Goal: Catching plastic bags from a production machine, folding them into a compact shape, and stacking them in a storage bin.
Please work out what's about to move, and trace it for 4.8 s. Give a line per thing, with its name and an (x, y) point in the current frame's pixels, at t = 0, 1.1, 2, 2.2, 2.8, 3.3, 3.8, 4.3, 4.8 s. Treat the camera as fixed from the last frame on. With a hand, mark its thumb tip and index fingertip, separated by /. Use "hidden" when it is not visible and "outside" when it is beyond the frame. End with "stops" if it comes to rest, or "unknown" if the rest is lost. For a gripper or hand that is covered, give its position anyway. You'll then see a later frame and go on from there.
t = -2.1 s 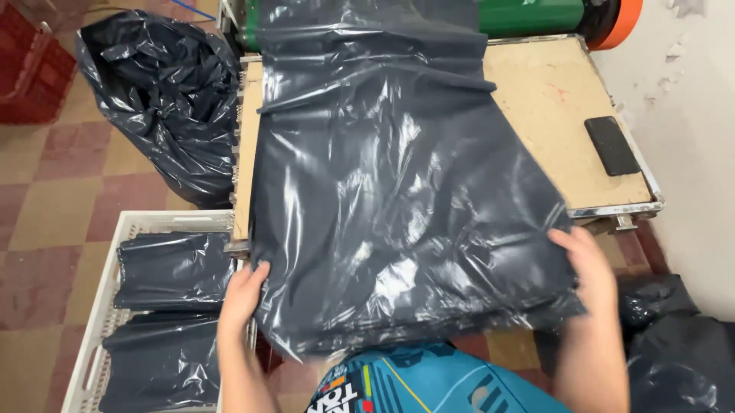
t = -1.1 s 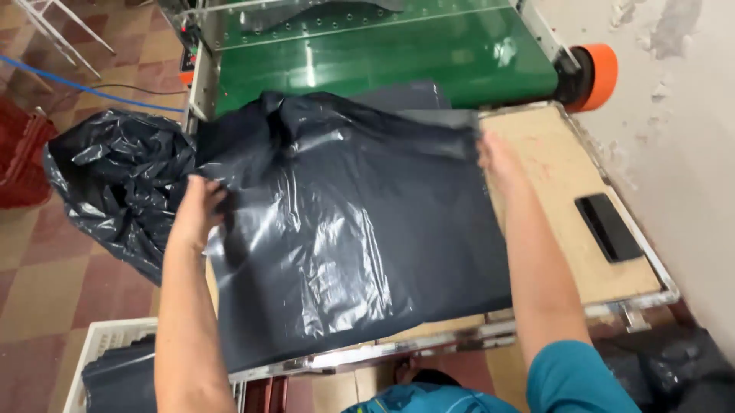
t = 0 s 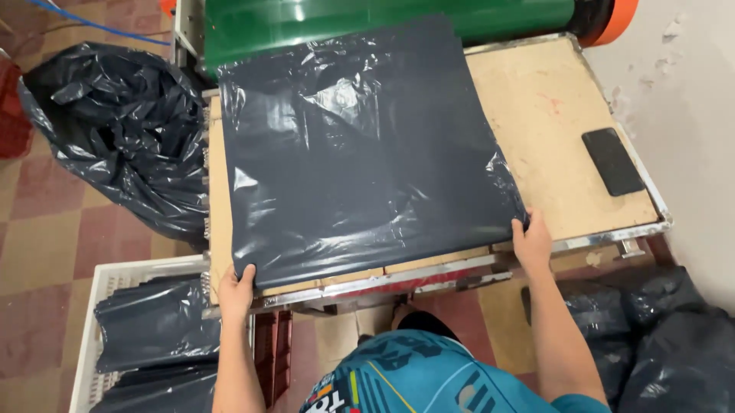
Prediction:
bunch of black plastic bags: (365, 158) (356, 170) (354, 172) (353, 173) (354, 165) (367, 199) (374, 200) (382, 198) (371, 161)
left hand: (251, 264)/(249, 268) (372, 152)/(364, 131) (367, 140)/(361, 118) (367, 140)/(360, 118) (333, 142)/(322, 122) (267, 180)/(257, 163) (228, 177)/(215, 164) (277, 159)/(264, 141) (230, 116)/(226, 118)
right hand: (514, 220)/(524, 213) (395, 135)/(396, 114) (433, 78)/(443, 67) (431, 71)/(438, 62) (450, 65)/(454, 52) (480, 145)/(466, 138) (474, 144)/(459, 141) (436, 123)/(433, 105) (458, 67)/(462, 62)

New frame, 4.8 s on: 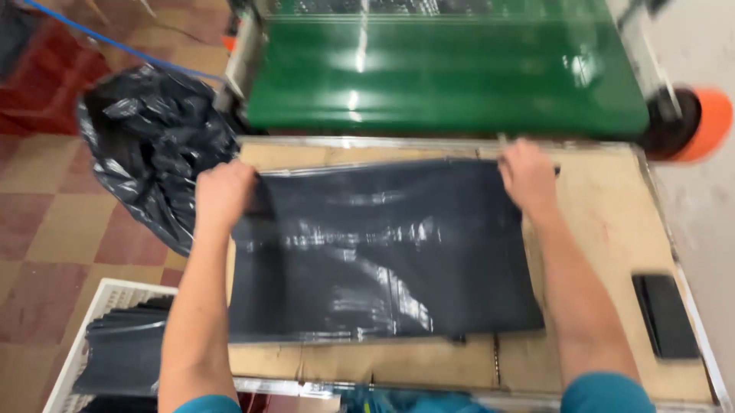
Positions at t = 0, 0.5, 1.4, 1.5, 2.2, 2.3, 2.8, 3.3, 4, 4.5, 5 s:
bunch of black plastic bags: (385, 252) (375, 267) (381, 272) (379, 274) (381, 276) (380, 276) (367, 312) (427, 291) (423, 297) (431, 301) (402, 337)
left hand: (251, 181)/(247, 182) (260, 318)/(257, 307) (315, 282)/(293, 257) (336, 273)/(316, 247) (287, 307)/(268, 273) (291, 329)/(283, 295) (308, 388)/(302, 373) (349, 277)/(361, 293) (356, 300)/(342, 312) (421, 250)/(400, 240) (355, 355)/(344, 345)
right hand: (500, 169)/(505, 165) (510, 302)/(509, 302) (426, 279)/(450, 248) (411, 267)/(432, 238) (445, 263)/(473, 247) (399, 293)/(406, 275) (349, 369)/(334, 347) (420, 349)/(418, 344) (434, 351)/(415, 366) (435, 346)/(417, 358) (439, 329)/(442, 285)

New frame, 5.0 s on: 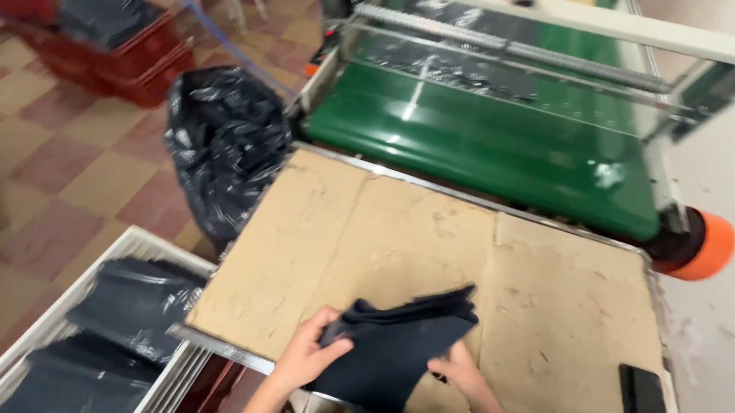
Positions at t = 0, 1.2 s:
bunch of black plastic bags: (393, 350) outside
left hand: (352, 342)/(344, 331) outside
right hand: (426, 360)/(439, 321) (180, 336)/(179, 321)

